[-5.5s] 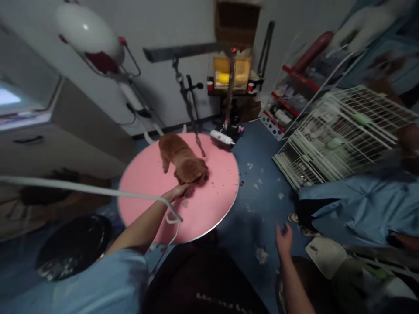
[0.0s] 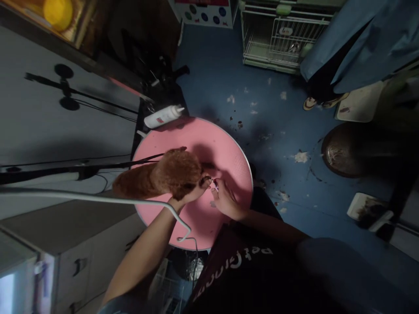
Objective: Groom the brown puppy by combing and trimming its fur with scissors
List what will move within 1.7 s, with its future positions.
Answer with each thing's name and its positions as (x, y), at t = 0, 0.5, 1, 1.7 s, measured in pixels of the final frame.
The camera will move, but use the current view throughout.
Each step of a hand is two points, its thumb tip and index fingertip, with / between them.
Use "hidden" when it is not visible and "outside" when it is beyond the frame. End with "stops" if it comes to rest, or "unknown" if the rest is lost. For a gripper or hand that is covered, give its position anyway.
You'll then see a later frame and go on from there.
left hand: (210, 180)/(206, 184) (208, 182)/(208, 186) (201, 184)/(201, 188) (210, 182)/(209, 186)

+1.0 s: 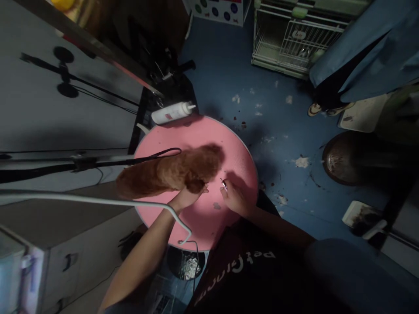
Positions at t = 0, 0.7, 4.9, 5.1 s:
brown puppy: (172, 172) (172, 175) (184, 174) hidden
pink and blue nail clippers: (225, 187) (222, 187) (235, 208) (233, 197)
left hand: (207, 185)/(207, 189) (218, 183)/(216, 187) (210, 164)/(215, 168) unknown
right hand: (222, 189)/(221, 185) (219, 190)/(216, 184) (232, 214)/(229, 208) (230, 202)/(226, 196)

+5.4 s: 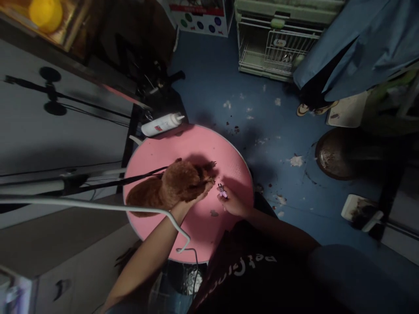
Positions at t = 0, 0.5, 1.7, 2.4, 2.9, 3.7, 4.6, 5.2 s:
brown puppy: hidden hidden hidden (157, 193) (154, 195) (148, 199) (142, 195) (126, 200)
pink and blue nail clippers: (223, 192) (215, 191) (206, 197) (218, 194) (232, 195) (198, 185) stops
right hand: (219, 195)/(216, 188) (215, 195)/(208, 188) (209, 201)/(202, 192) (218, 198)/(213, 192) (229, 197)/(225, 190) (205, 187)/(198, 185) (205, 184)/(203, 186) (197, 188)/(193, 185)

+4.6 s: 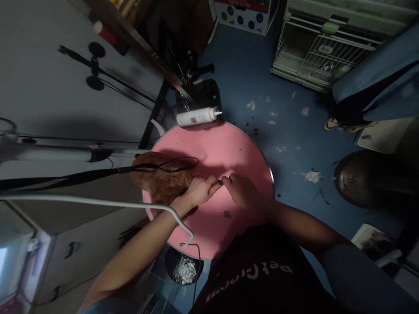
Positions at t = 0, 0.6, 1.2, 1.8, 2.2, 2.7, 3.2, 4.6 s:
brown puppy: (168, 181) (153, 184) (155, 187) (163, 184) (162, 185) (159, 188) (162, 184) (169, 182)
pink and blue nail clippers: (223, 181) (221, 183) (215, 185) (216, 183) (218, 185) (207, 185) stops
left hand: (219, 184)/(214, 185) (199, 179)/(198, 179) (208, 183)/(209, 187) (211, 184)/(210, 189) (199, 176)/(201, 174) (199, 182)/(202, 175) (200, 181)/(202, 174) (198, 176)/(198, 169)
right hand: (230, 184)/(226, 185) (220, 186)/(215, 182) (214, 188)/(209, 186) (220, 188)/(217, 186) (217, 187)/(212, 184) (206, 188)/(202, 187) (212, 185)/(209, 185) (211, 187)/(209, 185)

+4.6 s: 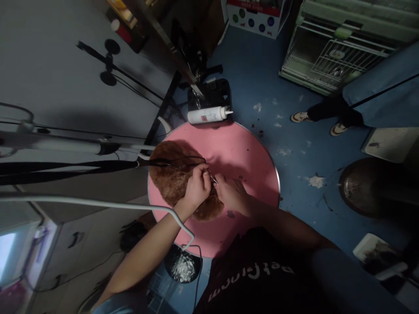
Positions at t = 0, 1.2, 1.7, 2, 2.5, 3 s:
pink and blue nail clippers: (213, 181) hidden (241, 196) (236, 188) (224, 171) (224, 173)

